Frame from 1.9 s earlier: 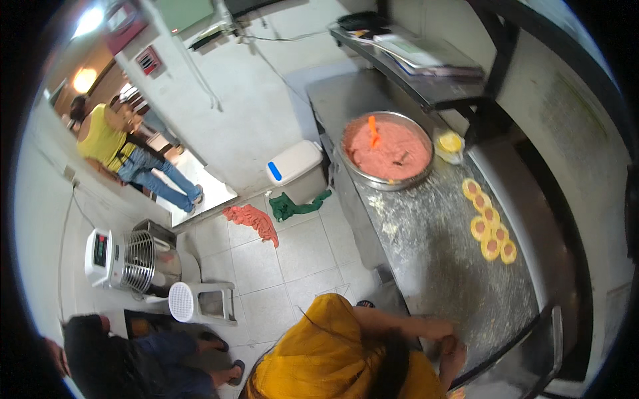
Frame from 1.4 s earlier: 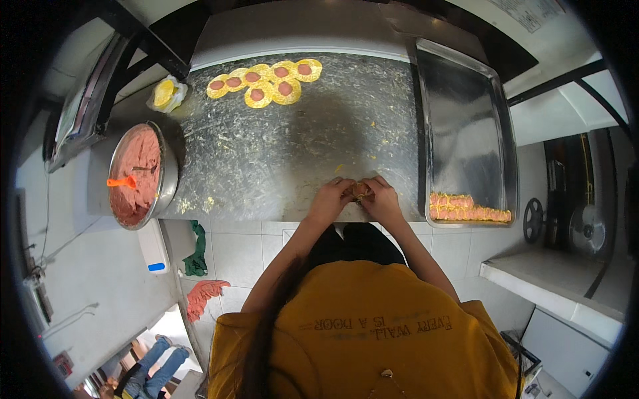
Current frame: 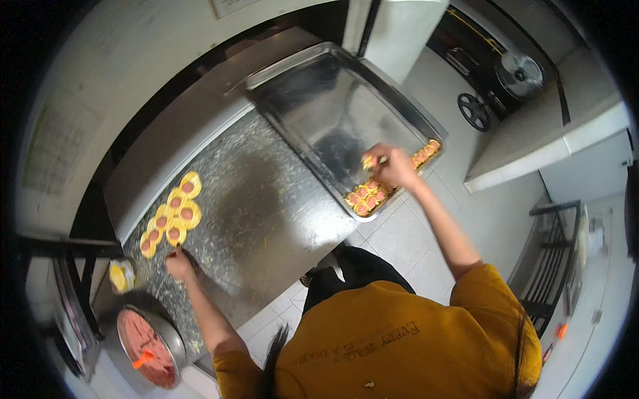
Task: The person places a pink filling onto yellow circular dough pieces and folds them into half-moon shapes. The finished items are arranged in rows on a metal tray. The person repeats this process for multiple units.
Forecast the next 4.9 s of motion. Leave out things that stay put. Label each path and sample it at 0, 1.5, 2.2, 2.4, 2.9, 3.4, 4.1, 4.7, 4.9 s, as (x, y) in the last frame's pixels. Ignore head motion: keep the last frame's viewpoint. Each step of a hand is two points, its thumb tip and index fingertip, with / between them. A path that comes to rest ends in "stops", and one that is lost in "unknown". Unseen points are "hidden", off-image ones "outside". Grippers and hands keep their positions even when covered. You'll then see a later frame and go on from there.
yellow dough wrapper with pink filling: (369, 161) (395, 166) stops
yellow dough wrapper with pink filling: (175, 233) (175, 233) (182, 245) (183, 246) (186, 256) (264, 258) (254, 256) (277, 256) (281, 256)
left hand: (179, 245)/(177, 254) (172, 243)/(172, 250) (181, 255)/(175, 255) (182, 254)/(177, 252) (189, 255)/(185, 251) (261, 260)/(258, 252) (263, 257)/(259, 254) (283, 260)/(277, 255) (289, 260)/(281, 255)
right hand: (373, 170)/(364, 160) (393, 165)/(383, 164) (397, 165)/(387, 164) (397, 162)/(386, 161) (351, 170)/(336, 164) (279, 239)/(275, 237) (279, 247)/(269, 239) (299, 251)/(284, 241) (299, 251)/(286, 242)

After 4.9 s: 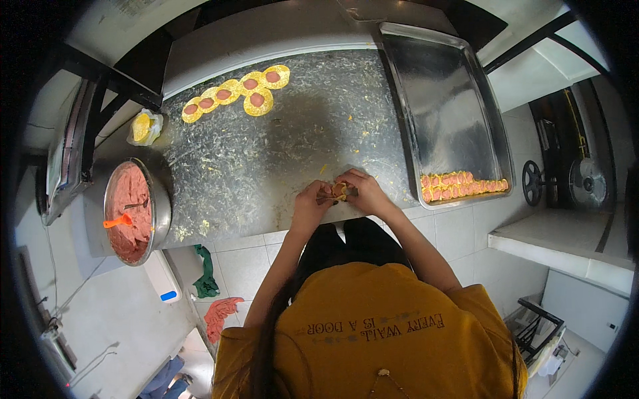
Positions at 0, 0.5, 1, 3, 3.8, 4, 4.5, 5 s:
left hand: (331, 199)/(327, 190) (338, 198)/(334, 183) (333, 196)/(332, 183) (338, 191)/(335, 181) (331, 199)/(326, 185) (337, 200)/(331, 187) (330, 196)/(330, 183) (193, 133)/(193, 137)

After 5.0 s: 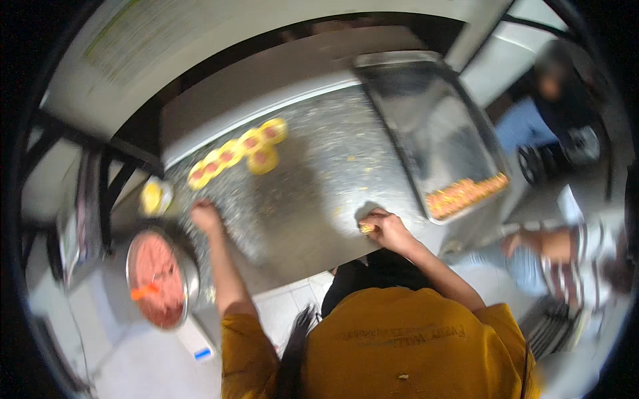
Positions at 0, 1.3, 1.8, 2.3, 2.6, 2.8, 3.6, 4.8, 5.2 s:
yellow dough wrapper with pink filling: (367, 227) (468, 180) (474, 179) stops
yellow dough wrapper with pink filling: (198, 176) (229, 219) (306, 198) (375, 219) (375, 218) (376, 215) (375, 221) stops
left hand: (203, 199)/(203, 202) (208, 228)/(213, 221) (274, 208)/(277, 198) (349, 222)/(348, 211) (357, 227)/(353, 212) (360, 222)/(357, 208) (357, 232)/(356, 224) (369, 234)/(366, 222) (368, 231)/(366, 221)
right hand: (371, 232)/(363, 222) (466, 181)/(460, 177) (465, 173)/(459, 167) (374, 210)/(371, 206) (377, 219)/(373, 209) (376, 218)/(372, 209) (379, 224)/(374, 213) (380, 230)/(371, 220) (380, 229)/(371, 216)

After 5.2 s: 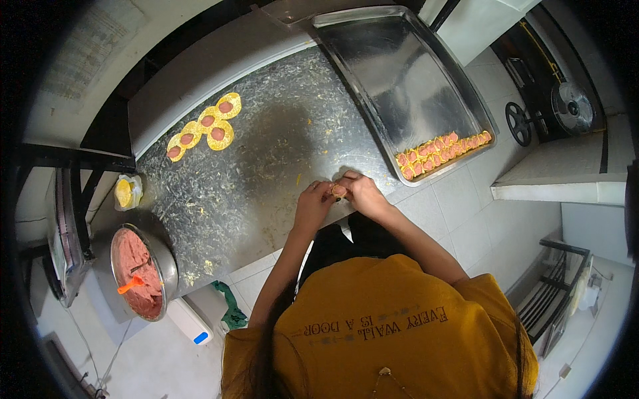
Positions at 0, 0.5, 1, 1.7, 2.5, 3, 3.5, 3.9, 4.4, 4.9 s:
yellow dough wrapper with pink filling: (338, 191) (337, 189) (339, 191) (341, 192) (338, 189) (457, 124) (452, 134) stops
yellow dough wrapper with pink filling: (219, 135) (219, 135) (219, 135) (219, 135) (219, 135) (219, 135) (220, 142) (223, 144) stops
left hand: (335, 197)/(332, 187) (335, 198)/(328, 192) (336, 196)/(330, 188) (337, 199)/(336, 184) (306, 188)/(302, 181) (221, 149)/(215, 156) (221, 153)/(213, 161) (224, 156)/(216, 160) (221, 159)/(215, 162) (214, 158)/(212, 159)
right hand: (349, 195)/(338, 182) (349, 193)/(340, 183) (349, 196)/(339, 181) (350, 195)/(344, 181) (347, 192)/(336, 178) (456, 130)/(453, 119) (454, 136)/(444, 130) stops

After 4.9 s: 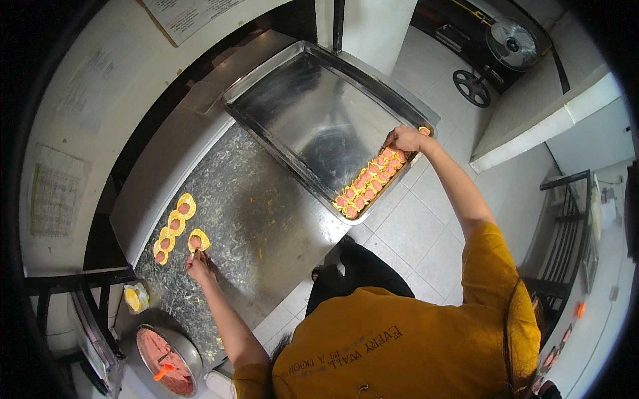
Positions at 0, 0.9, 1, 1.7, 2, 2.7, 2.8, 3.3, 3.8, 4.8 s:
yellow dough wrapper with pink filling: (198, 241) (262, 249) (276, 246) (277, 247) (273, 245) (295, 250) (296, 250) stops
left hand: (195, 250)/(194, 251) (250, 250)/(254, 245) (263, 251)/(264, 248) (274, 254)/(270, 247) (275, 257)/(266, 251) (299, 257)/(292, 252) (299, 255)/(290, 248) (302, 255)/(296, 247) stops
right hand: (395, 146)/(384, 146) (265, 233)/(262, 232) (281, 232)/(280, 228) (289, 240)/(282, 235) (290, 248)/(279, 236) (308, 246)/(292, 238) (309, 245)/(293, 239) (310, 247)/(299, 240) stops

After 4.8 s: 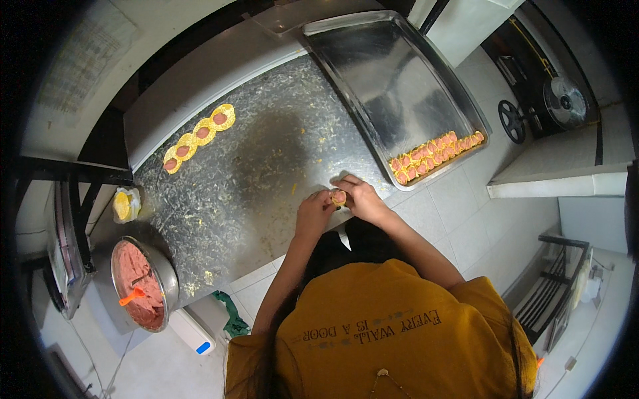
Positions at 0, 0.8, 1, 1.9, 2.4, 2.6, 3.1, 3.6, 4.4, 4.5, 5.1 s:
yellow dough wrapper with pink filling: (338, 197) (340, 197) (336, 198) (362, 179) (462, 127) (450, 132) (453, 134) (454, 135) stops
yellow dough wrapper with pink filling: (171, 164) (171, 164) (171, 164) (171, 166) (201, 208) (233, 205) (273, 188) (285, 186) (315, 195) stops
left hand: (334, 207)/(331, 195) (336, 204)/(333, 196) (330, 206)/(331, 198) (171, 170)/(175, 177) (190, 219)/(191, 208) (217, 217)/(215, 205) (250, 203)/(253, 193) (263, 200)/(266, 192) (301, 201)/(299, 189) (301, 202)/(298, 190) (306, 198)/(302, 191)
right hand: (347, 198)/(338, 188) (347, 199)/(340, 183) (343, 198)/(335, 186) (363, 185)/(360, 174) (461, 132)/(457, 120) (452, 136)/(444, 129) (454, 144)/(444, 137) (452, 135)/(444, 128) (329, 188)/(322, 184) (330, 188)/(322, 185) (325, 191)/(319, 181)

